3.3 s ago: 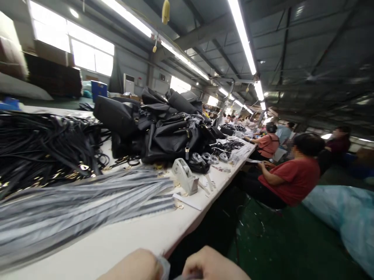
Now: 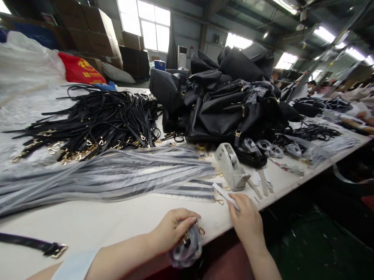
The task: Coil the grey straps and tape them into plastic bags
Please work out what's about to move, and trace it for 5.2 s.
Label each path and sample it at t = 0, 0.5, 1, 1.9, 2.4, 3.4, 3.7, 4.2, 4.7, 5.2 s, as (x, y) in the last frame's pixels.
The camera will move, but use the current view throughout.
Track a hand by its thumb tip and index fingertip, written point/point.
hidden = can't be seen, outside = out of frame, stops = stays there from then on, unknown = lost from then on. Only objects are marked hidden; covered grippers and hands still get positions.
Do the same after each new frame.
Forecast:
coiled grey strap in plastic sleeve: (187, 247) (187, 241) (185, 244) (196, 234) (193, 238) (186, 245) stops
white paper strip: (226, 196) (221, 192) (221, 194) (222, 189) (220, 190) (224, 194) stops
right hand: (230, 202)/(229, 197) (228, 196)/(226, 195) (227, 199)/(227, 198) (226, 191)/(229, 194) (227, 197)/(228, 199) (228, 202)/(227, 203) stops

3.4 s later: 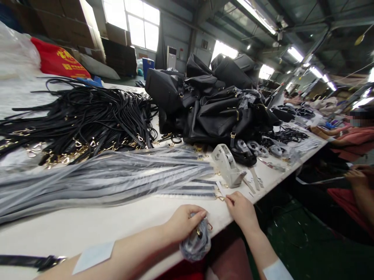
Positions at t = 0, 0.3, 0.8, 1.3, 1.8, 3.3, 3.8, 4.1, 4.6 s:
coiled grey strap in plastic sleeve: (196, 240) (195, 241) (195, 240) (196, 241) (195, 242) (196, 240) (196, 196) (189, 152) (194, 156)
white paper strip: (222, 191) (222, 191) (223, 190) (222, 190) (222, 190) (224, 188) (205, 211) (202, 213) (201, 210)
left hand: (209, 213)/(208, 222) (208, 213)/(208, 222) (209, 213)/(209, 222) (209, 213)/(209, 222) (209, 214)/(209, 223) (209, 214)/(208, 223) (197, 171)/(198, 172) (173, 127)/(179, 126) (186, 132)/(191, 133)
right hand: (227, 198)/(226, 200) (228, 198)/(225, 200) (228, 197)/(226, 201) (228, 196)/(226, 203) (227, 196)/(225, 201) (231, 194)/(229, 196) (211, 211)/(210, 212) (210, 215)/(209, 212) (211, 216)/(209, 215)

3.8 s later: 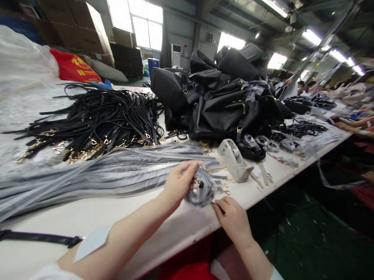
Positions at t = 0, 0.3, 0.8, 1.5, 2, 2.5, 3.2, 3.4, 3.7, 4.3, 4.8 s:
coiled grey strap in plastic sleeve: (200, 187) (192, 144) (197, 149) (205, 155) (212, 163) (223, 180) (223, 180) (231, 173) (234, 180) (235, 179) (247, 184)
white paper strip: (212, 204) (208, 205) (208, 203) (207, 202) (218, 211) (218, 211) (218, 211) (218, 211) (218, 211) (218, 211) hidden
white paper band with brown back: hidden hidden hidden (208, 201) (234, 180) (230, 191) (231, 193) (231, 190) (230, 189) (238, 186) (244, 183)
left hand: (201, 163)/(203, 165) (175, 120)/(181, 120) (189, 125)/(194, 127) (203, 132)/(207, 135) (211, 139)/(215, 142) (228, 164)/(233, 159) (226, 169)/(232, 158) (234, 180)/(241, 169) (232, 171)/(236, 164) (236, 176)/(240, 167) (236, 175)/(242, 170)
right hand: (217, 204)/(216, 205) (217, 208)/(215, 205) (217, 209)/(215, 208) (220, 208)/(216, 207) (234, 191)/(232, 195) (234, 197)/(227, 206) (237, 198)/(226, 202) (229, 189)/(220, 194) (226, 189)/(217, 197) (227, 183)/(219, 193) (238, 188)/(234, 195)

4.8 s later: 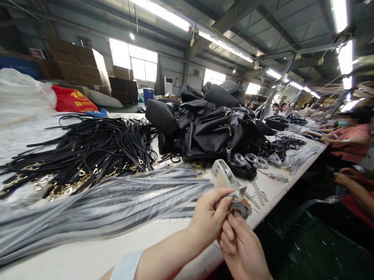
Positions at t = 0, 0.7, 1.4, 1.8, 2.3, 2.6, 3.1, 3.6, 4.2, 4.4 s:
coiled grey strap in plastic sleeve: (238, 207) (231, 235) (235, 246) (237, 252) (235, 256) (231, 259) (229, 262) (224, 242) (213, 195) (203, 183)
white paper band with brown back: (236, 206) (241, 216) (241, 228) (243, 223) (242, 230) (241, 243) (241, 252) (238, 232) (215, 184) (201, 172)
left hand: (228, 198)/(234, 192) (239, 208)/(241, 214) (238, 228)/(249, 231) (245, 232)/(249, 215) (246, 239)/(239, 243) (245, 231)/(233, 247) (238, 266)/(240, 267) (235, 229)/(244, 237) (217, 181)/(219, 183) (203, 167)/(205, 168)
right hand: (230, 213)/(228, 221) (246, 230)/(241, 224) (244, 220)/(242, 223) (242, 218)/(244, 209) (244, 227)/(246, 237) (244, 228)/(249, 243) (242, 242)/(245, 253) (245, 240)/(236, 228) (258, 219)/(255, 215) (246, 193)/(248, 191)

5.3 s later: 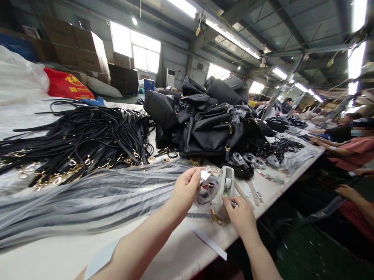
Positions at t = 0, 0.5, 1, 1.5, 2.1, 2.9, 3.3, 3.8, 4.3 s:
coiled grey strap in plastic sleeve: (206, 189) (209, 192) (224, 216) (236, 218) (228, 213) (247, 230) (226, 225) (230, 240) (233, 248)
white paper band with brown back: (205, 175) (208, 178) (230, 210) (235, 218) (228, 209) (248, 239) (225, 205) (223, 210) (228, 212)
piece of clear tape: hidden (229, 207) (235, 225) (236, 228) (232, 222) hidden hidden hidden hidden
left hand: (206, 169)/(209, 171) (210, 173)/(212, 174) (228, 206)/(233, 199) (233, 215)/(240, 210) (232, 208)/(236, 208) (242, 231)/(254, 226) (223, 190)/(225, 201) (240, 213)/(234, 216) (238, 213)/(235, 227)
right hand: (225, 196)/(227, 201) (230, 214)/(227, 217) (242, 227)/(233, 235) (239, 230)/(232, 248) (233, 225)/(230, 243) (228, 220)/(230, 235) (236, 229)/(238, 210) (232, 230)/(228, 220) (235, 234)/(227, 223)

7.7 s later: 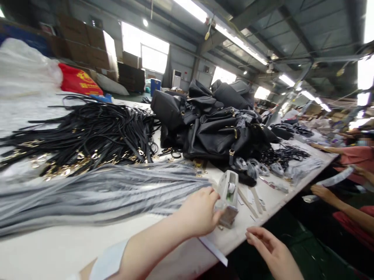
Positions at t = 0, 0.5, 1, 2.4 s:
long grey strap in plastic sleeve: hidden (150, 196) (157, 196) (273, 257)
left hand: (218, 208)/(215, 200) (183, 194)/(180, 189) (194, 200)/(191, 193) (273, 265)/outside

